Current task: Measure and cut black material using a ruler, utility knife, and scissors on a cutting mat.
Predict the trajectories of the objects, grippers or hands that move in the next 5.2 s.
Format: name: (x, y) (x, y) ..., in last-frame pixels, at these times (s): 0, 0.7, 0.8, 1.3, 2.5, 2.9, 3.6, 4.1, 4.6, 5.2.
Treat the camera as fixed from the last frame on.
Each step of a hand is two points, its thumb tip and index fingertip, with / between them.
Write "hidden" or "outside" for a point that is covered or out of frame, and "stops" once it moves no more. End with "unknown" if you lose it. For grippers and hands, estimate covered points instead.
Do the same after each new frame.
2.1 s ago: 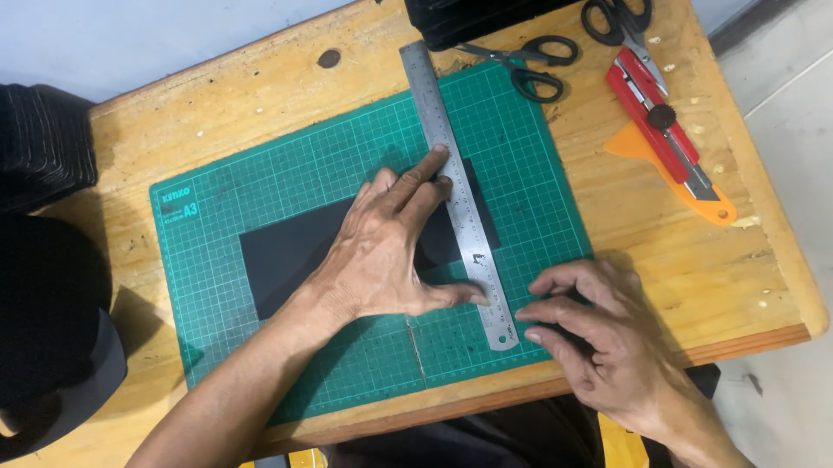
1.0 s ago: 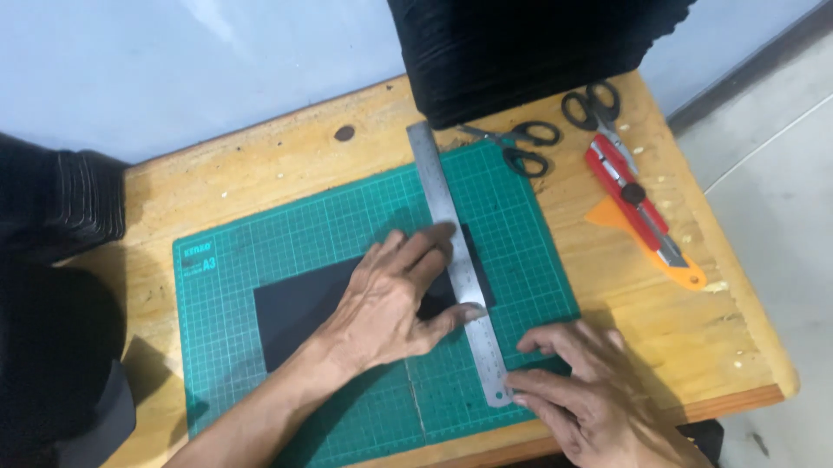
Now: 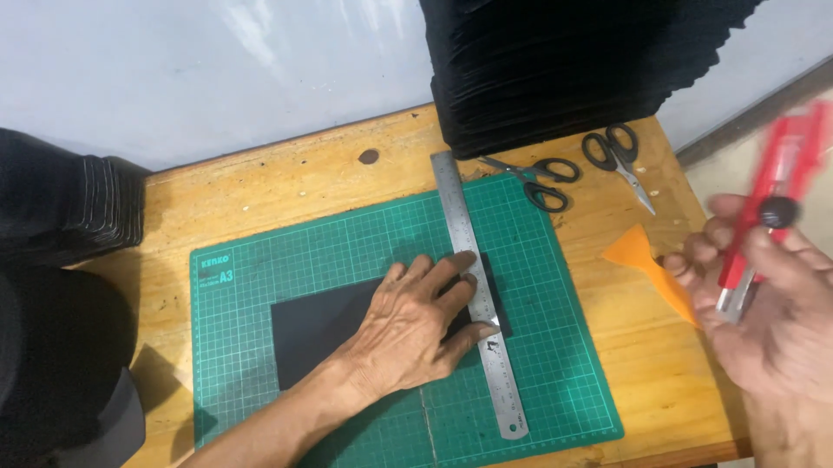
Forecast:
red utility knife: (773, 208) (574, 293) (556, 306) (532, 314) (518, 328) (519, 342) (528, 381) (530, 402) (529, 410) (544, 385)
right hand: (734, 249)/(716, 218) (521, 280)/(525, 249) (512, 288)/(518, 261) (494, 289)/(496, 267) (487, 300)/(487, 277) (488, 313)/(489, 291) (494, 343)/(494, 318) (499, 362)/(497, 339) (505, 366)/(495, 348) (513, 346)/(510, 328)

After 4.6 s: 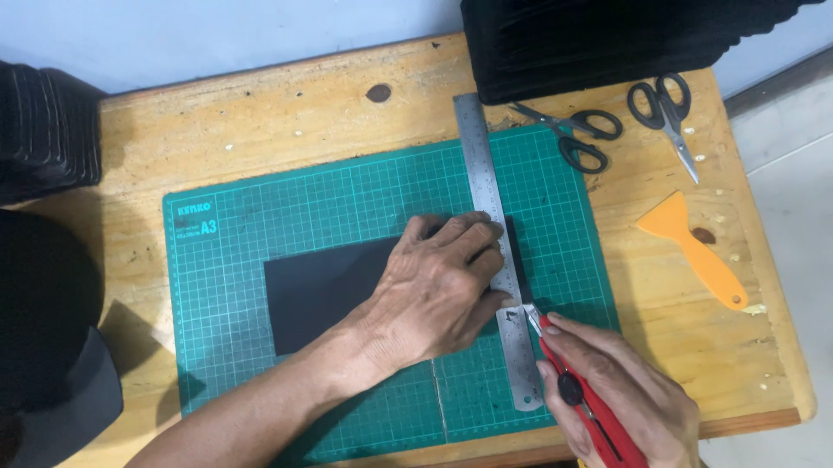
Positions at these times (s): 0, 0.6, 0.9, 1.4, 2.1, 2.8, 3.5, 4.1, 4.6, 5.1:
red utility knife: (584, 402) (607, 377) (602, 325) (572, 285) (562, 305) (566, 349) (584, 387) (580, 375) (575, 381) (569, 404)
right hand: (546, 348)/(540, 328) (560, 327)/(561, 308) (546, 296)/(568, 262) (525, 259)/(536, 228) (524, 273)/(524, 245) (527, 309)/(530, 283) (543, 335)/(547, 312) (537, 331)/(544, 309) (533, 339)/(537, 312) (531, 362)/(533, 336)

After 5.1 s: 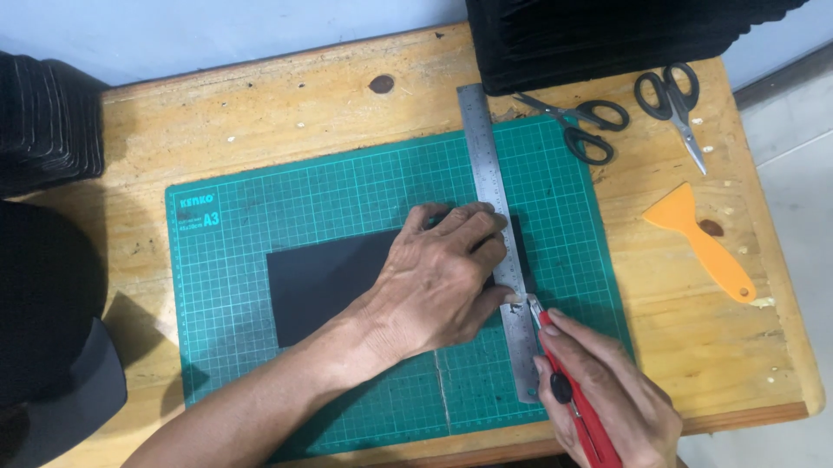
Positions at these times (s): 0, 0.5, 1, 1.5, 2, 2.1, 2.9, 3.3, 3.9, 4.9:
steel ruler: (501, 243) (500, 238) (500, 237) (504, 238) (511, 242) (512, 244) (513, 248) (517, 249) (513, 259) (518, 292)
red utility knife: (577, 396) (597, 398) (588, 395) (578, 404) (632, 324) (637, 306) (669, 280) stops
thin black offcut strip: hidden hidden hidden hidden (529, 254) (529, 254) (536, 272) (525, 268) (533, 269) (693, 185)
left hand: (511, 300)/(499, 254) (515, 300)/(498, 256) (512, 299)/(500, 253) (514, 297)/(500, 255) (520, 300)/(500, 255) (521, 301)/(501, 253) (519, 303)/(510, 248) (523, 305)/(515, 246) (520, 306)/(513, 246) (499, 319)/(484, 219)
right hand: (537, 355)/(539, 328) (554, 349)/(562, 324) (544, 343)/(550, 327) (548, 358)/(543, 341) (635, 324)/(618, 277) (649, 311)/(618, 260) (526, 232)/(523, 231) (519, 226)/(521, 207) (525, 219)/(528, 226) (754, 144)/(754, 146)

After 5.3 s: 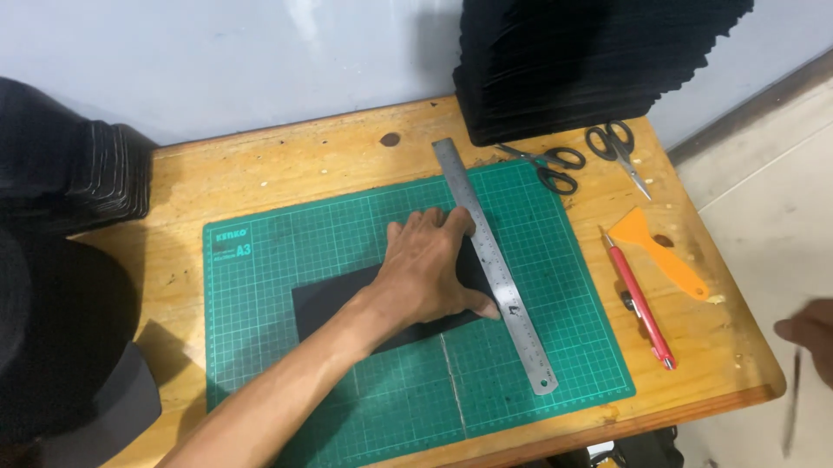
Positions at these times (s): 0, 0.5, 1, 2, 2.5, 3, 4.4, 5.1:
steel ruler: (493, 264) (477, 236) (450, 202) stops
black rectangular sheet: (384, 299) (395, 312) (340, 286) (331, 291) (339, 296) (332, 253) (312, 231) (315, 243)
black-handled scissors with teal accent: (541, 164) (541, 164) (548, 160) (489, 221) (468, 221) (462, 207) (436, 244) (434, 244)
left hand: (494, 318)/(471, 233) (467, 280)/(445, 215) (393, 231)/(387, 226) (384, 241)/(377, 230) (426, 263)/(389, 217) (391, 225)/(386, 215) (363, 198)/(352, 204) (370, 209)/(362, 209)
right hand: (775, 309)/(788, 314) (516, 316)/(499, 275) (572, 179)/(580, 157) (475, 260)/(492, 227) (442, 241)/(474, 210) (441, 242)/(447, 224) (439, 262)/(440, 286) (436, 264)/(444, 290)

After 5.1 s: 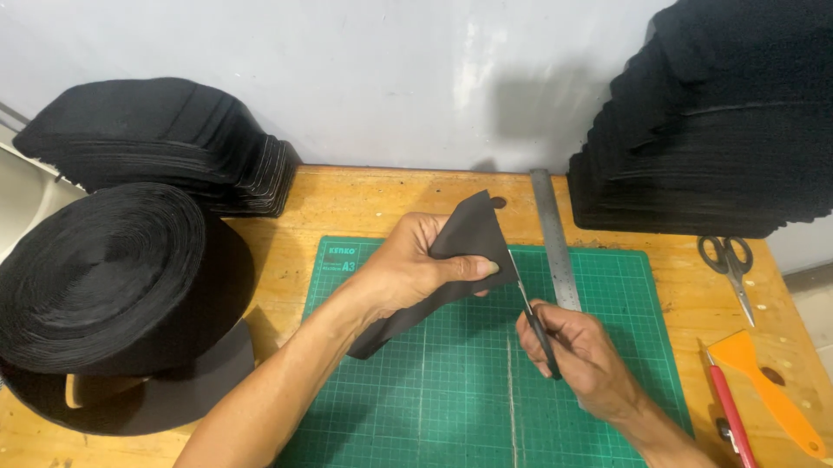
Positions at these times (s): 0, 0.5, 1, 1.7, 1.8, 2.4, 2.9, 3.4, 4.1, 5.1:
black rectangular sheet: (440, 286) (444, 294) (451, 301) (449, 290) (448, 288) (450, 298) (453, 300) (451, 306) (454, 313) (456, 311)
black-handled scissors with teal accent: (530, 313) (532, 311) (557, 299) (557, 296) (543, 301) (535, 310) stops
left hand: (494, 269)/(484, 267) (500, 277)/(492, 275) (507, 288)/(496, 283) (490, 253)/(457, 253) (488, 251)/(461, 251) (498, 263)/(467, 264) (504, 266)/(482, 275) (504, 271)/(444, 273) (508, 277)/(481, 288) (498, 254)/(496, 265)
right hand: (531, 333)/(533, 361) (534, 337)/(538, 358) (544, 324)/(539, 327) (548, 317)/(535, 322) (541, 326)/(531, 334) (531, 321)/(522, 342) (533, 330)/(538, 347) (531, 326)/(526, 342) (534, 320)/(526, 340) (534, 325)/(519, 336)

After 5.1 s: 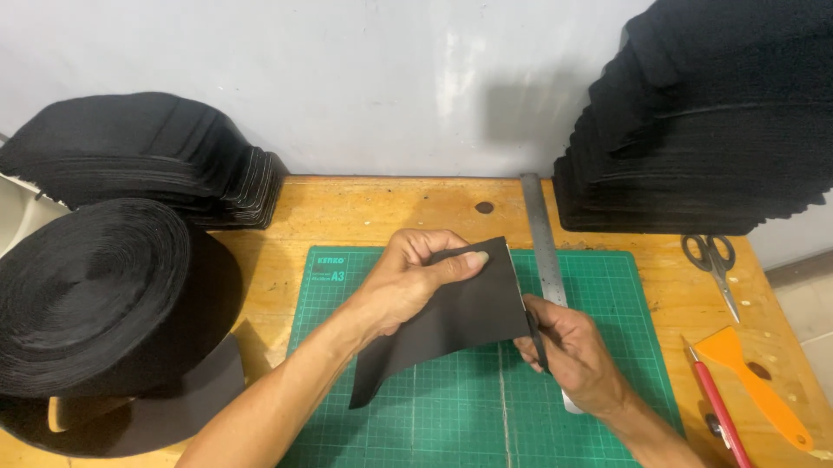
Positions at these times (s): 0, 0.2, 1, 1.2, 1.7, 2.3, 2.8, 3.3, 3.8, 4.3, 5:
black-handled scissors with teal accent: (527, 315) (535, 321) (531, 315) (529, 311) (529, 312) (535, 317) (543, 313) (530, 321) (563, 298) (582, 271) (580, 274)
left hand: (483, 260)/(482, 271) (486, 262)/(485, 274) (489, 267)/(485, 282) (487, 268)/(485, 279) (487, 268)/(485, 281) (475, 252)/(467, 264) (474, 252)/(470, 260) (484, 263)/(473, 276) (480, 257)/(470, 272) (461, 242)/(461, 251) (483, 267)/(480, 275)
right hand: (522, 329)/(508, 341) (523, 341)/(495, 323) (525, 331)/(511, 344) (522, 327)/(508, 340) (525, 321)/(525, 351) (531, 341)/(528, 353) (533, 334)/(527, 343) (519, 336)/(532, 355) (557, 321)/(533, 321) (560, 287)/(553, 291) (556, 302)/(577, 285)

